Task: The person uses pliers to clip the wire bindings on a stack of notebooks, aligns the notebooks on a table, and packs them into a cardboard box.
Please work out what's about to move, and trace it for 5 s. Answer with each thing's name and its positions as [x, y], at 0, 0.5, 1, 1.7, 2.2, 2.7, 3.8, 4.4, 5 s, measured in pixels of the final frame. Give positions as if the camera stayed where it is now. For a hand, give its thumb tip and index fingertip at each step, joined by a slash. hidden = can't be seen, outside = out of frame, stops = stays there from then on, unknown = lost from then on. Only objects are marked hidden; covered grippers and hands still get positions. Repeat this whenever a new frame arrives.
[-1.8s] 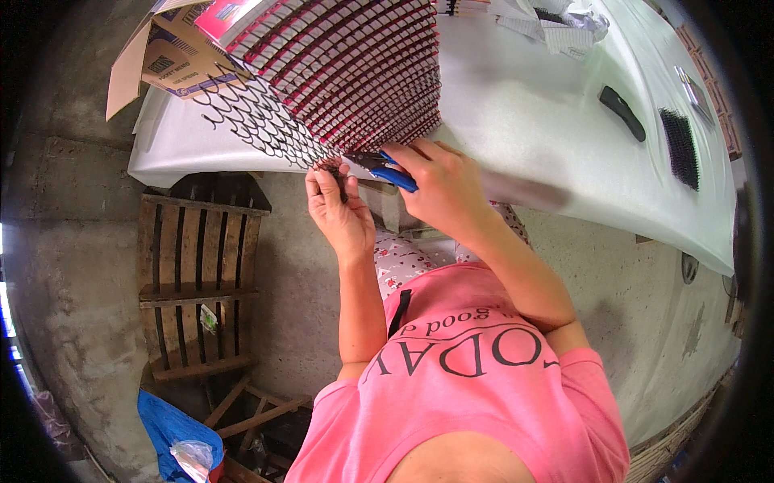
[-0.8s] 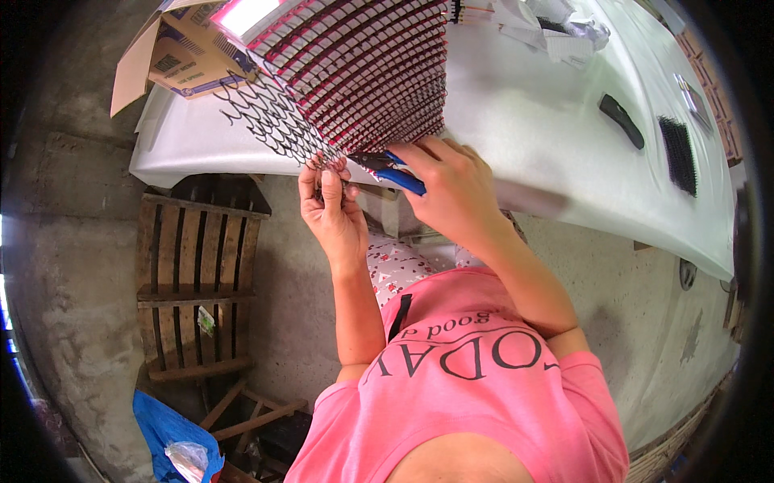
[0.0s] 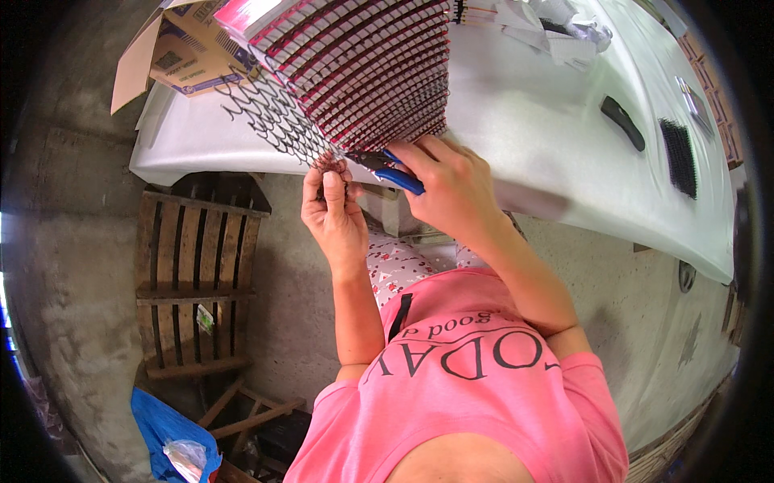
blue-handled cutting pliers: [388, 168] [593, 164] [593, 171] [404, 164] [376, 163] [388, 160] [373, 154] [383, 156] [368, 150]
bunch of black wire coil offcuts: [329, 182] [527, 145] hidden hidden hidden hidden hidden hidden hidden
bunch of black wire coil offcuts: hidden hidden hidden hidden [303, 167] [309, 165] [309, 164] [301, 169] [319, 177]
left hand: [321, 177]/[324, 158] [524, 118]/[535, 119] [608, 54]/[597, 35] [324, 151]/[318, 144] [311, 155]/[311, 150] [315, 155]/[315, 149] [274, 157]/[306, 142] [302, 148]/[308, 144] [310, 167]/[302, 160]
right hand: [401, 178]/[393, 151] [580, 172]/[593, 152] [585, 176]/[602, 160] [420, 183]/[408, 137] [396, 179]/[384, 143] [404, 176]/[396, 133] [389, 173]/[377, 128] [397, 173]/[388, 128] [391, 166]/[380, 130]

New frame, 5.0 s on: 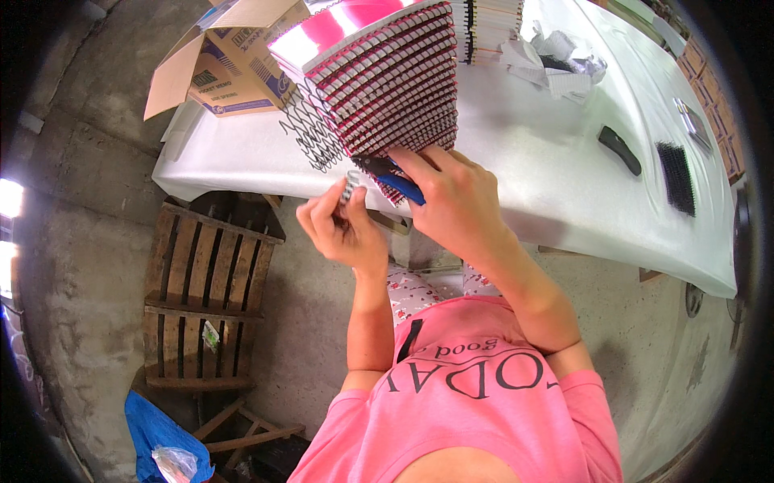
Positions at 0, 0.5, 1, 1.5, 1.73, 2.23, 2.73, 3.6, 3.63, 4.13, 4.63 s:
blue-handled cutting pliers: [389, 175] [389, 168] [394, 168] [383, 164] [386, 163] [390, 159] [391, 164] [390, 153] [391, 152] [383, 145] [402, 159]
bunch of black wire coil offcuts: [346, 196] [332, 184] [324, 175] [325, 183] [325, 179] [330, 165] [336, 177] [309, 174] [310, 173] [306, 173] [320, 207]
left hand: [338, 186]/[331, 180] [306, 165]/[320, 151] [324, 153]/[332, 151] [327, 159]/[334, 152] [327, 159]/[328, 146] [320, 163]/[322, 139] [304, 166]/[327, 148] [322, 142]/[310, 125] [323, 142]/[310, 125] [321, 142]/[315, 129] [305, 198]/[314, 181]
right hand: [408, 190]/[400, 158] [406, 185]/[400, 146] [409, 185]/[401, 152] [404, 178]/[394, 145] [404, 178]/[395, 147] [409, 180]/[403, 139] [410, 178]/[398, 142] [409, 177]/[400, 140] [409, 179]/[400, 140] [404, 163]/[393, 117] [418, 173]/[408, 128]

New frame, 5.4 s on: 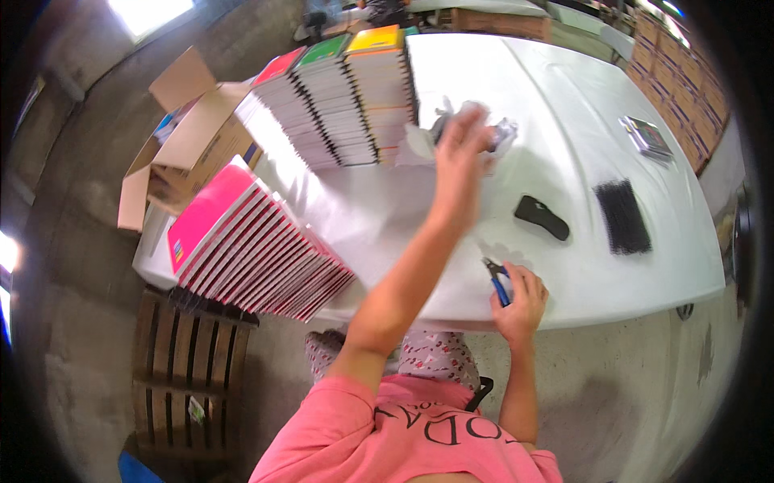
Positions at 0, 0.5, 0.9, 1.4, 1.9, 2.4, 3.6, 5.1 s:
blue-handled cutting pliers: [497, 280] [399, 274] [277, 299] [259, 293] [261, 292] [244, 290] [245, 286] [317, 284]
bunch of black wire coil offcuts: hidden hidden hidden [208, 289] [212, 287] [213, 293] [197, 280] [214, 336]
left hand: [482, 140]/[476, 123] [236, 302]/[185, 289] [208, 281]/[209, 268] [215, 285]/[211, 273] [215, 284]/[213, 272] [228, 284]/[213, 276] [191, 268]/[210, 274] [204, 318]/[227, 337]
right hand: [498, 292]/[509, 263] [407, 291]/[400, 252] [296, 314]/[262, 275] [279, 308]/[254, 273] [274, 306]/[256, 271] [260, 307]/[249, 277] [259, 297]/[245, 268] [315, 306]/[305, 259]

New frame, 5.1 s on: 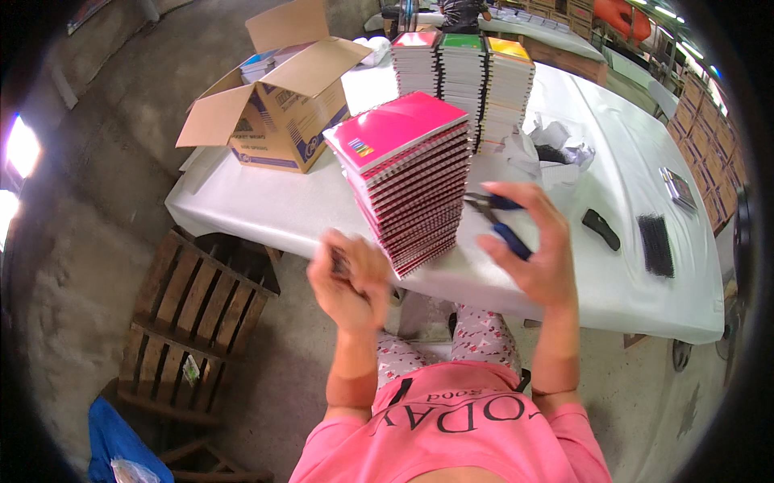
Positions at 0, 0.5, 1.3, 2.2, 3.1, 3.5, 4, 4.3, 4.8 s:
blue-handled cutting pliers: [498, 216] [577, 281] [526, 291] [414, 294] [414, 292] [413, 294] [408, 290] [415, 291] [407, 286]
bunch of black wire coil offcuts: [340, 263] [542, 154] hidden hidden hidden hidden hidden hidden hidden
left hand: [335, 239]/[357, 266] [533, 139]/[540, 143] [430, 336]/[436, 334] [392, 279]/[396, 277] [385, 276]/[392, 282] [384, 274]/[390, 281] stops
right hand: [485, 238]/[495, 191] [573, 291]/[587, 271] [517, 298]/[527, 277] [416, 305]/[414, 283] [414, 302]/[414, 278] [410, 305]/[412, 283] [406, 301]/[407, 278] [414, 300]/[415, 277] [409, 298]/[408, 273]

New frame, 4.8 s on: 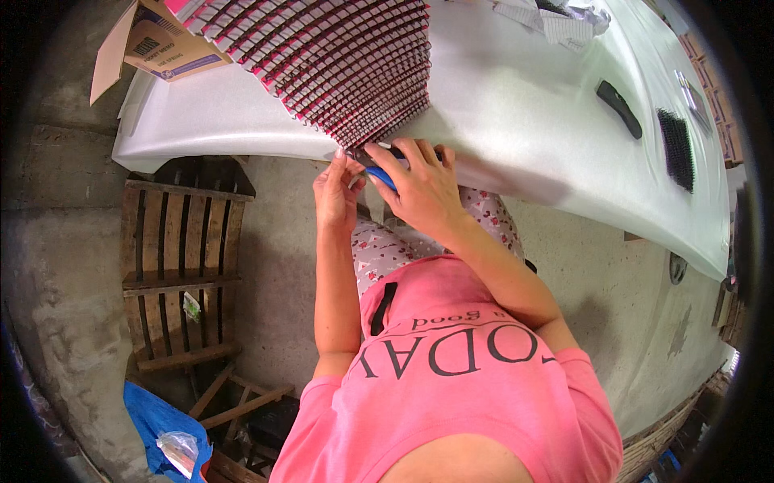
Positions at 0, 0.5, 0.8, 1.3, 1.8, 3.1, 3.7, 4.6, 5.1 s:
blue-handled cutting pliers: [375, 167] [382, 171] [374, 165] [380, 170] [372, 160] [373, 148] [373, 159] [373, 162] [374, 166]
right hand: [380, 182]/[374, 149] [379, 181]/[378, 150] [379, 180]/[372, 147] [378, 184]/[376, 151] [381, 175]/[370, 142] [383, 158]/[369, 136] [375, 172]/[366, 142] [374, 171]/[367, 142] [367, 173]/[363, 150]

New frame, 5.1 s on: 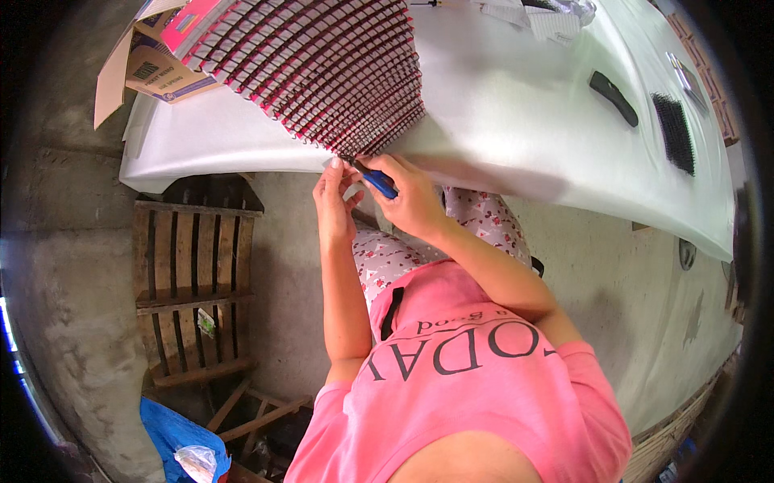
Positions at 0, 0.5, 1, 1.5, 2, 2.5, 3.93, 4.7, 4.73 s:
blue-handled cutting pliers: [374, 176] [370, 160] [368, 166] [375, 167] [364, 158] [374, 168] [365, 155] [372, 167] [374, 166]
left hand: [333, 159]/[346, 167] [324, 160]/[344, 166] [328, 159]/[346, 165] [325, 160]/[344, 166] [325, 160]/[345, 166] [342, 190]/[344, 191] [372, 237]/[358, 228] [402, 252]/[386, 233] [396, 247]/[382, 230]
right hand: [367, 183]/[362, 161] [383, 169]/[368, 146] [373, 176]/[364, 152] [378, 181]/[369, 149] [375, 172]/[357, 142] [369, 181]/[366, 148] [364, 170]/[354, 135] [353, 184]/[358, 153] [354, 185]/[358, 154]

